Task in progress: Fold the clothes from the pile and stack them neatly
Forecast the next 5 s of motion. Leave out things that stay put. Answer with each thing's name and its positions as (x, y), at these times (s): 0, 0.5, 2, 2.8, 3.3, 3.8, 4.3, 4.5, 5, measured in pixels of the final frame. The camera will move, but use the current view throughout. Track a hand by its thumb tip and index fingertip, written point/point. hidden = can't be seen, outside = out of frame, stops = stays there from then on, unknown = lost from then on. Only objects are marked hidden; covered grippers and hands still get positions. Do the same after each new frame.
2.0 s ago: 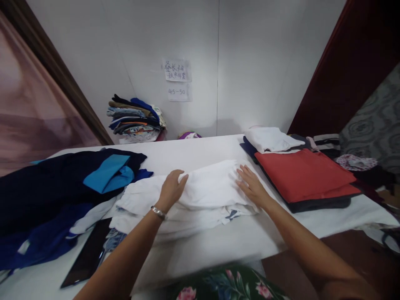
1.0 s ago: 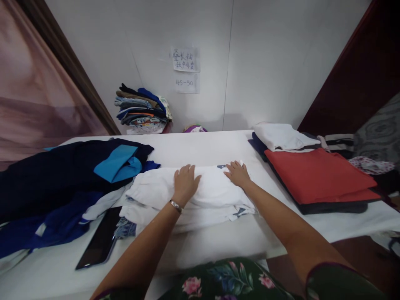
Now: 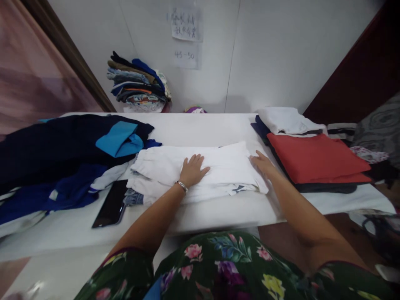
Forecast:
white sweatshirt with denim hem: (199, 172) (222, 166) (226, 173) (226, 171) (212, 173) (213, 174) (210, 175) stops
left hand: (208, 168)/(206, 157) (218, 167)/(216, 157) (170, 191)/(163, 185) (153, 173)/(148, 167) (183, 146)/(182, 148) (187, 160)/(182, 164) (182, 151)/(178, 148) (184, 153)/(177, 147) (183, 154)/(174, 155)
right hand: (249, 156)/(255, 150) (263, 153)/(268, 143) (237, 189)/(231, 182) (237, 193)/(230, 183) (243, 143)/(239, 140) (242, 149)/(240, 145) (241, 146)/(239, 143) (239, 147)/(240, 142) (238, 148)/(240, 146)

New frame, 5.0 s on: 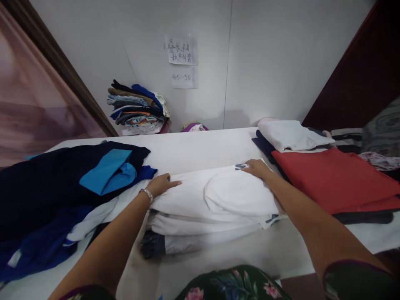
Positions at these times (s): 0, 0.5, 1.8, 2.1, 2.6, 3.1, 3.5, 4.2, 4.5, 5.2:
left hand: (180, 182)/(171, 183) (207, 194)/(206, 177) (235, 209)/(238, 198) (233, 207)/(237, 198) (232, 207)/(237, 199) (232, 209)/(238, 200) (229, 209)/(237, 201) (235, 212)/(237, 202) (233, 208)/(235, 204) (262, 156)/(254, 154)
right hand: (242, 169)/(243, 166) (257, 158)/(259, 153) (309, 216)/(298, 207) (299, 209)/(294, 207) (294, 205)/(292, 204) (293, 214)/(289, 216) (287, 203)/(283, 197) (290, 198)/(281, 187) (265, 195)/(263, 183) (292, 195)/(285, 187)

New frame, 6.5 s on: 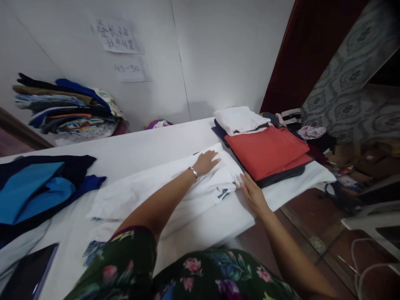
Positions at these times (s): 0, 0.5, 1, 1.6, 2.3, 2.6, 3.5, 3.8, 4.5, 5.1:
white sweatshirt with denim hem: (172, 196) (172, 194) (170, 195) (170, 195) (169, 197) (173, 197) (169, 200) (167, 198) (165, 201) (168, 198)
left hand: (220, 161)/(219, 155) (210, 184)/(215, 178) (207, 174)/(213, 174) (210, 197)/(217, 187) (195, 200)/(195, 187) (183, 196)/(180, 181) stops
right hand: (242, 185)/(239, 175) (243, 185)/(239, 183) (236, 181)/(234, 180) (239, 180)/(237, 179) (224, 180)/(222, 170) (218, 167)/(216, 157) (202, 171)/(203, 162) (195, 175)/(196, 165) unknown

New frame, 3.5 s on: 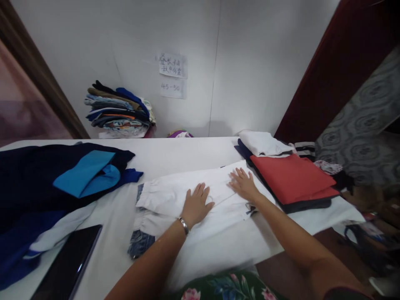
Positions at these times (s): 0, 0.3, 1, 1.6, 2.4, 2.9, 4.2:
white sweatshirt with denim hem: (197, 204) (196, 202) (195, 204) (196, 202) (212, 202) (210, 202) (192, 205)
left hand: (212, 202)/(210, 188) (210, 201)/(209, 188) (210, 201)/(210, 188) (211, 201)/(210, 188) (209, 199)/(206, 186) (148, 198)/(135, 196) (137, 198)/(123, 197)

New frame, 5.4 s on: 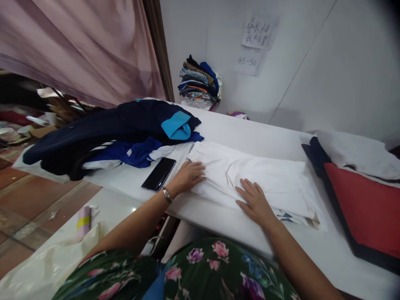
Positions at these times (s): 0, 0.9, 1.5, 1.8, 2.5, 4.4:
white sweatshirt with denim hem: (247, 179) (239, 182) (236, 182) (236, 180) (238, 180) (284, 182)
left hand: (205, 178)/(205, 177) (219, 149)/(217, 146) (216, 154)/(217, 153) (218, 146)/(214, 145) (200, 142)/(194, 139) (324, 178)/(308, 161)
right hand: (239, 201)/(236, 189) (251, 158)/(250, 152) (251, 162)/(249, 161) (252, 159)/(250, 154) (241, 173)/(243, 164) (268, 190)/(261, 180)

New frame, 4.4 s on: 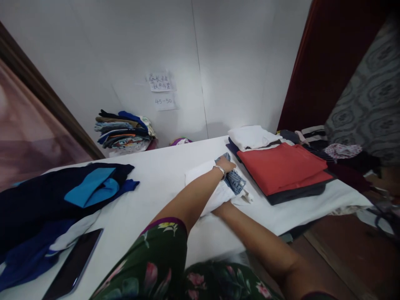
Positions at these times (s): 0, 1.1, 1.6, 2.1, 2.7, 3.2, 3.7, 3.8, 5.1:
white sweatshirt with denim hem: (216, 185) (214, 188) (217, 188) (216, 189) (203, 191) (199, 192) (204, 192) (204, 192) (197, 174)
left hand: (236, 167)/(225, 159) (217, 183)/(214, 174) (218, 183)/(214, 174) (194, 182)/(189, 180) (187, 190)/(181, 180) (201, 203)/(199, 189) (201, 204)/(201, 190) (199, 202)/(200, 190) (167, 173)/(169, 170)
right hand: (205, 200)/(198, 195) (222, 180)/(223, 169) (233, 176)/(236, 167) unknown

